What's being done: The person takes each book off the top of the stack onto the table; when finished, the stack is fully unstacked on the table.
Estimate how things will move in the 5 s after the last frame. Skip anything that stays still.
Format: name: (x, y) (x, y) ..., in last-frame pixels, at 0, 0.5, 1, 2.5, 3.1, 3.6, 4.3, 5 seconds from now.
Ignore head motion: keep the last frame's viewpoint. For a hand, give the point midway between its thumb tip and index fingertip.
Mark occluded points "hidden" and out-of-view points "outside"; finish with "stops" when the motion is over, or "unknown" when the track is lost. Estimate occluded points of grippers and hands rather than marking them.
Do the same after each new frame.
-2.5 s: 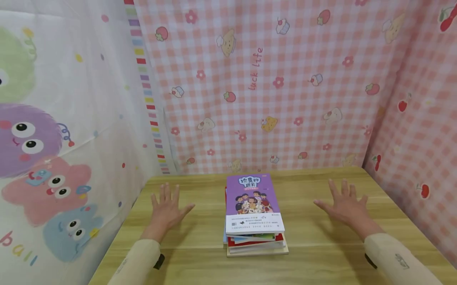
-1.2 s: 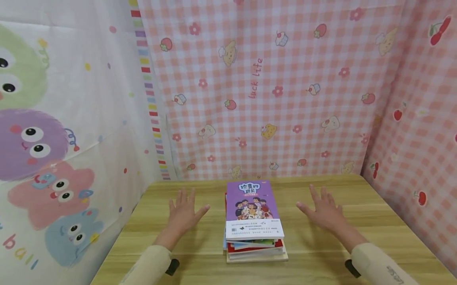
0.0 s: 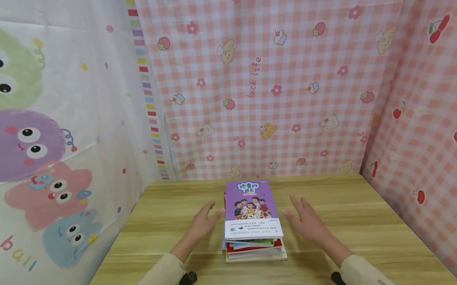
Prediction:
purple book with white band: (251, 208) (251, 208) (251, 208) (244, 208) (243, 209) (242, 208) (232, 205) (192, 194)
left hand: (218, 201) (224, 209) (230, 215) (220, 215) (219, 216) (217, 215) (207, 213) (172, 204)

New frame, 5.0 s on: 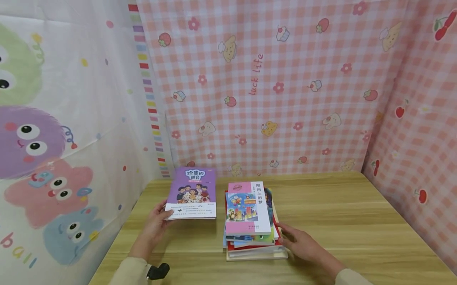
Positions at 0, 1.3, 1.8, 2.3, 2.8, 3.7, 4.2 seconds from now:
purple book with white band: (193, 192) (166, 201) stops
left hand: (172, 201) (146, 202) (165, 194) (188, 196) (208, 204) (231, 215) (232, 217)

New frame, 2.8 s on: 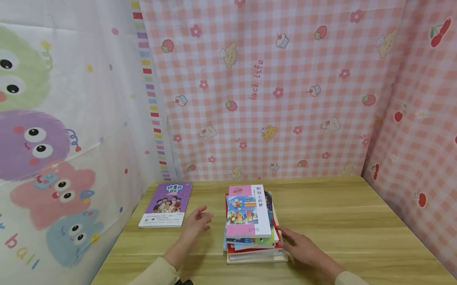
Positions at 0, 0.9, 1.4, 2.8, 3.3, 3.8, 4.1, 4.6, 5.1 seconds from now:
pink and white book: (248, 210) (251, 210) (250, 209) (233, 206) (212, 188) (197, 184) (199, 190) (203, 199) (205, 200)
left hand: (209, 207) (231, 218) (232, 220) (214, 213) (197, 198) (184, 194) (186, 199) (191, 204) (192, 204)

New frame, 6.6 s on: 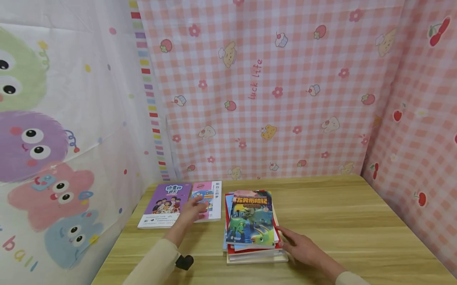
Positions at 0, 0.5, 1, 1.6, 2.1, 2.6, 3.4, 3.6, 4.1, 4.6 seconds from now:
dark green cartoon book: (251, 217) (251, 217) (251, 217) (249, 217) (249, 218) (246, 220) (240, 217) (238, 215) (225, 212) (209, 215)
left hand: (206, 198) (222, 211) (228, 217) (231, 221) (230, 221) (228, 222) (221, 218) (219, 217) (206, 215) (190, 219)

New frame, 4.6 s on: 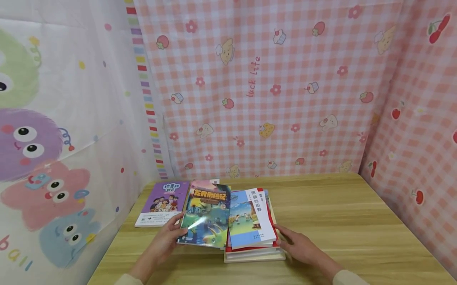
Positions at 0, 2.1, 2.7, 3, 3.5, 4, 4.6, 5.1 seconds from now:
dark green cartoon book: (206, 214) (148, 255) (141, 255) stops
left hand: (188, 217) (129, 253) (162, 227) (175, 222) (202, 217) (224, 217) (232, 220) (232, 222)

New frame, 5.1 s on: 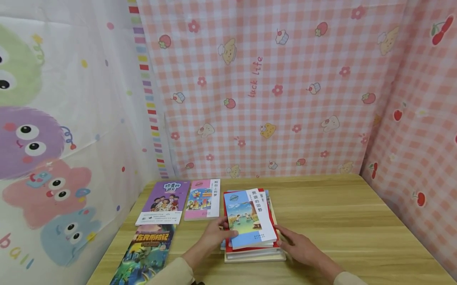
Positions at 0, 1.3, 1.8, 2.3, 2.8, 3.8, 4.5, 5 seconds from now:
light blue and white book: (248, 217) (231, 221) (220, 223) (203, 222) (193, 238) (194, 246) (195, 252) (195, 252)
left hand: (233, 222) (214, 220) (204, 220) (187, 222) (177, 238) (179, 241) (196, 223) (223, 219)

